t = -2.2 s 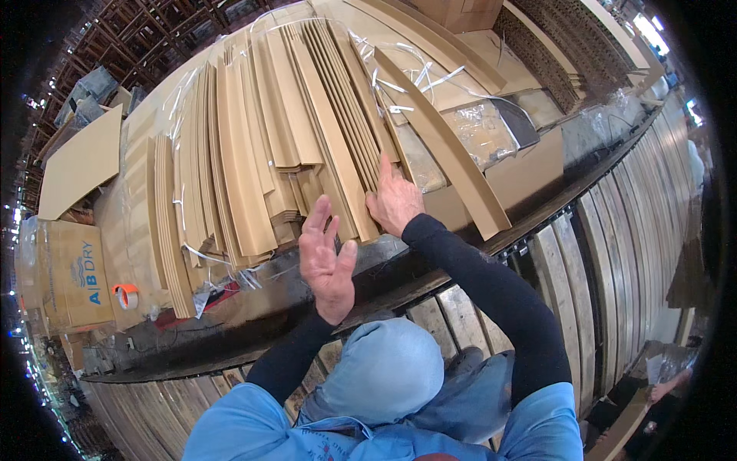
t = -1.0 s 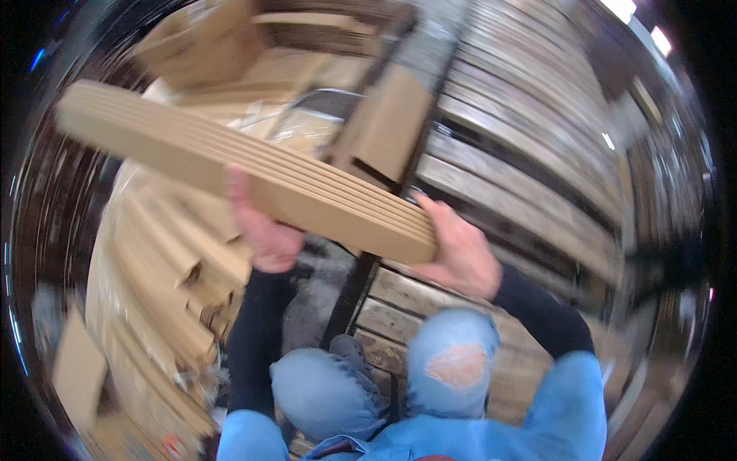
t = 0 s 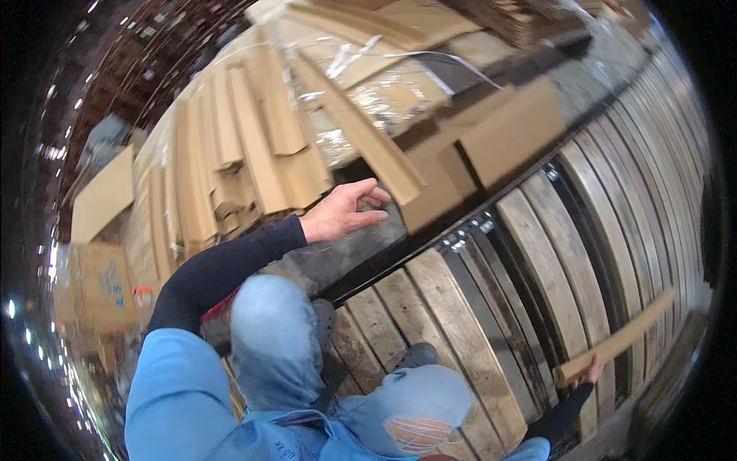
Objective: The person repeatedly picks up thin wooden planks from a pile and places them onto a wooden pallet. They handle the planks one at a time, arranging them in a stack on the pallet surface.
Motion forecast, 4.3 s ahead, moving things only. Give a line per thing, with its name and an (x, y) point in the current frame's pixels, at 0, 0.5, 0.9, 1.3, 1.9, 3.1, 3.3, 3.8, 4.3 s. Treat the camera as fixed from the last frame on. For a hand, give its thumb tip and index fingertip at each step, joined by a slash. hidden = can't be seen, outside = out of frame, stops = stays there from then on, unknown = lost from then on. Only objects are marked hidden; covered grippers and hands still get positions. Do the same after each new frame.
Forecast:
wide stack of cardboard edge strips: (193, 179) (193, 179) (193, 179) (193, 179) (170, 192) (190, 228) (169, 218) (383, 169) (515, 459)
white plastic strap: hidden hidden hidden (220, 259) (220, 237) (216, 308) (194, 295) (325, 376) (546, 422)
left hand: (383, 218)/(386, 201) (268, 232)/(263, 223) (183, 236)/(168, 242) (201, 233)/(196, 238) (186, 233)/(199, 229) (194, 251)/(204, 245) (167, 237)/(174, 228) (274, 160)/(290, 127) (503, 453)/(513, 438)
right hand: (597, 353)/(598, 352) (463, 241)/(476, 211) (253, 244)/(258, 202) (220, 258)/(221, 216) (201, 223)/(227, 181) (191, 259)/(198, 243) (169, 260)/(178, 219) (405, 386)/(485, 299) outside

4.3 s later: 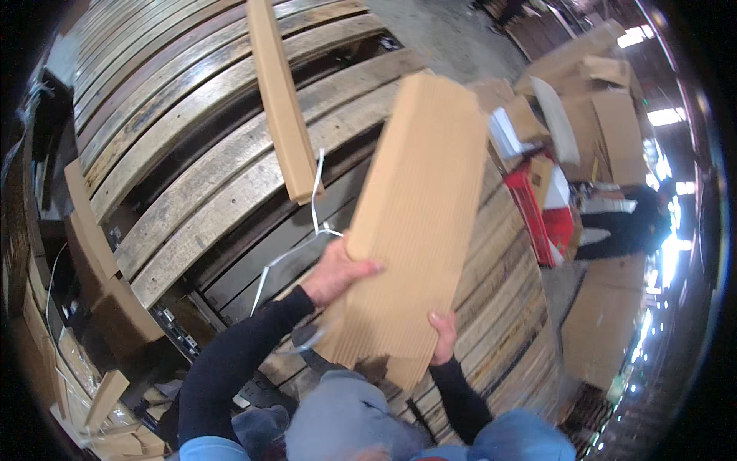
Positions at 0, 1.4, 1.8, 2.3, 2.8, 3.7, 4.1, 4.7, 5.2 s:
narrow bundle of cardboard edge strips: (280, 98) (280, 98) (280, 98) (258, 90) (265, 90) hidden outside outside outside
wide stack of cardboard edge strips: (412, 225) (342, 53) (344, 60) (340, 42) stops
white plastic strap: (302, 240) (186, 102) stops
left hand: (381, 267)/(375, 238) (356, 135)/(339, 118) (297, 134)/(276, 111) (268, 159)/(266, 151) (259, 193)/(252, 173) (189, 229)/(179, 230) (192, 234)/(183, 236) (190, 253)/(178, 254) (118, 212)/(120, 211)
right hand: (431, 315)/(425, 298) (377, 89)/(401, 83) (375, 90)/(399, 74) (279, 190)/(295, 168) (310, 186)/(317, 160) unknown

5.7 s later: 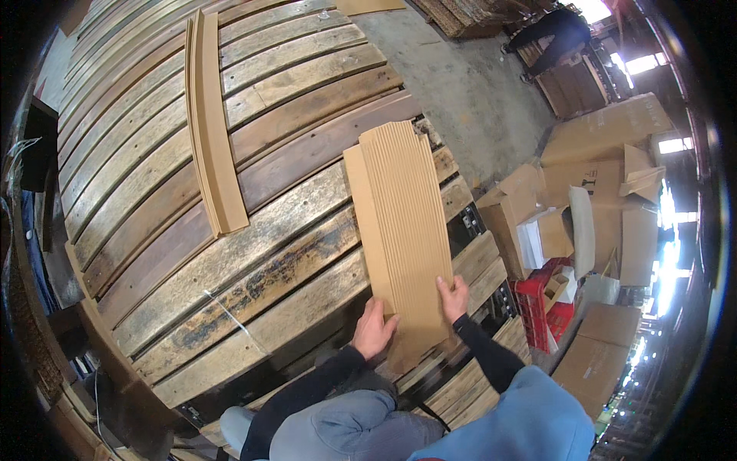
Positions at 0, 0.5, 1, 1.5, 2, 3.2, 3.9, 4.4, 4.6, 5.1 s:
wide stack of cardboard edge strips: (403, 236) (360, 150) (363, 109) (352, 99) (350, 132) stops
left hand: (394, 315)/(381, 299) (370, 210)/(348, 192) (385, 229)/(373, 192) (207, 386)/(187, 377) outside outside outside outside outside outside
right hand: (439, 279)/(442, 281) (399, 168)/(408, 178) (396, 106)/(406, 109) (380, 100)/(395, 98) (220, 190)/(216, 155) outside outside outside outside outside

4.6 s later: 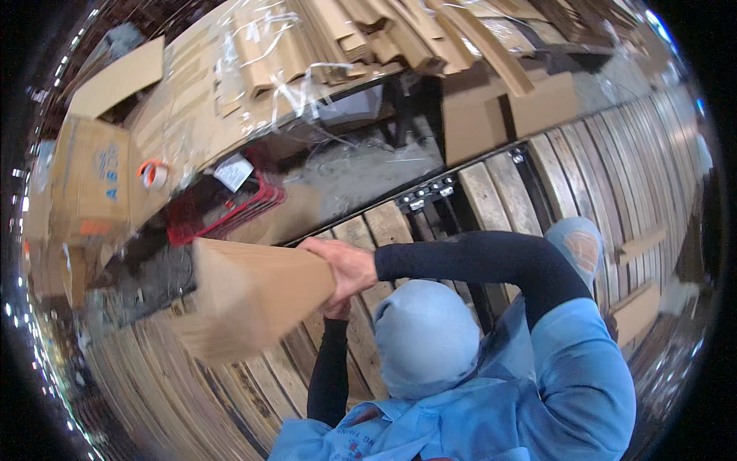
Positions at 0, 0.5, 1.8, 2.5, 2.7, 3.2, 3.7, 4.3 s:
slim bundle of nested cardboard edge strips: (253, 294) (331, 101) (654, 285) (634, 277) (635, 285) (632, 291) (639, 271) (636, 291)
left hand: (329, 280)/(321, 270) (295, 122)/(303, 101) (617, 197)/(614, 186) (602, 289)/(604, 278) (604, 298)/(608, 286) (605, 301)/(608, 287) (611, 283)/(617, 271) (619, 303)/(618, 294)
right hand: (319, 307)/(292, 256) (397, 212)/(394, 140) (631, 286)/(629, 288) (625, 328)/(625, 339) (615, 345)/(607, 351) (615, 339)/(608, 343) stops

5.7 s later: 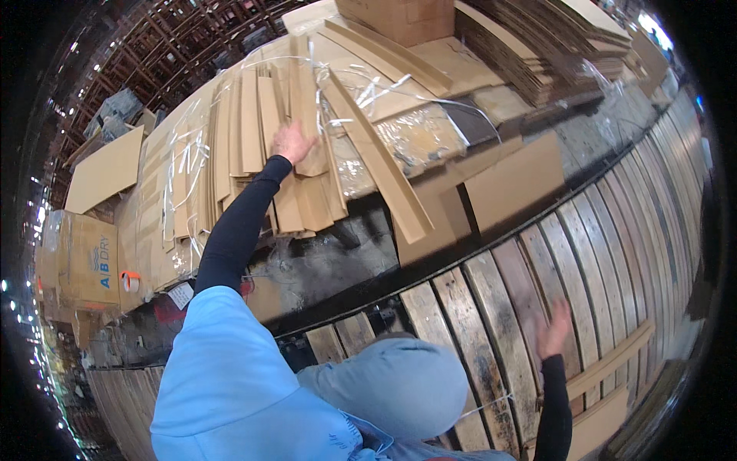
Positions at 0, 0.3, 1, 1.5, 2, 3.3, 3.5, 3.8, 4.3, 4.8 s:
long angled cardboard strips: (378, 156) (378, 156) (369, 144) (358, 165) (543, 209) (593, 367) (586, 343) (575, 335) (590, 342) (563, 270)
angled cardboard strip: (304, 109) (310, 104) (348, 161) (337, 167) hidden hidden hidden hidden hidden hidden
white plastic strap: (340, 121) (340, 121) hidden hidden (458, 195) (496, 373) (538, 236) (528, 130) (526, 375) (527, 173)
left hand: (319, 138)/(303, 125) (320, 120)/(302, 110) (339, 151)/(346, 155) (346, 152)/(367, 158) (490, 284)/(499, 253) (540, 366)/(587, 326) (566, 283)/(597, 278) (549, 132)/(570, 217) (564, 370)/(586, 325) (538, 219)/(554, 224)
right hand: (543, 319)/(559, 302) (440, 233)/(456, 216) (402, 227)/(405, 217) (363, 229)/(373, 200) (461, 335)/(483, 306) (527, 342)/(555, 320) (540, 342)/(561, 324) (552, 337)/(558, 323) (546, 335)/(558, 316) (524, 319)/(549, 291)

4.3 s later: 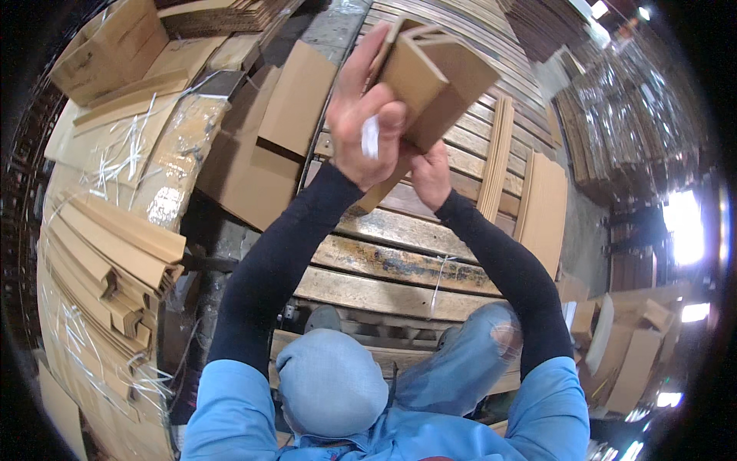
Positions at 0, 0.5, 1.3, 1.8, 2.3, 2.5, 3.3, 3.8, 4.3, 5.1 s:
wide stack of cardboard edge strips: (542, 213) (542, 213) (542, 213) (542, 213) (542, 213) (542, 213) (542, 213) (542, 213) (539, 228) (540, 219)
long angled cardboard strips: (420, 98) (359, 97) (307, 104) (490, 169) (547, 258) (519, 237) (521, 210) (509, 208) (517, 211) (526, 203)
white plastic strap: (370, 136) (265, 66) (261, 74) (296, 116) (326, 129) hidden hidden hidden hidden hidden
left hand: (391, 100)/(393, 85) (307, 87)/(324, 80) (301, 105)/(303, 90) (228, 38)/(237, 56) (367, 205)/(364, 191) (481, 277)/(470, 253) (518, 232)/(506, 222) (497, 247)/(492, 234) (504, 252)/(497, 238) (505, 275)/(506, 254)
right hand: (401, 146)/(392, 126) (367, 151)/(363, 117) (342, 135)/(342, 109) (518, 169)/(502, 156) (561, 246)/(557, 234) (529, 216)/(517, 207) (517, 213)/(522, 202) (502, 225)/(507, 220) (552, 256)/(562, 266) (539, 263)/(542, 264)

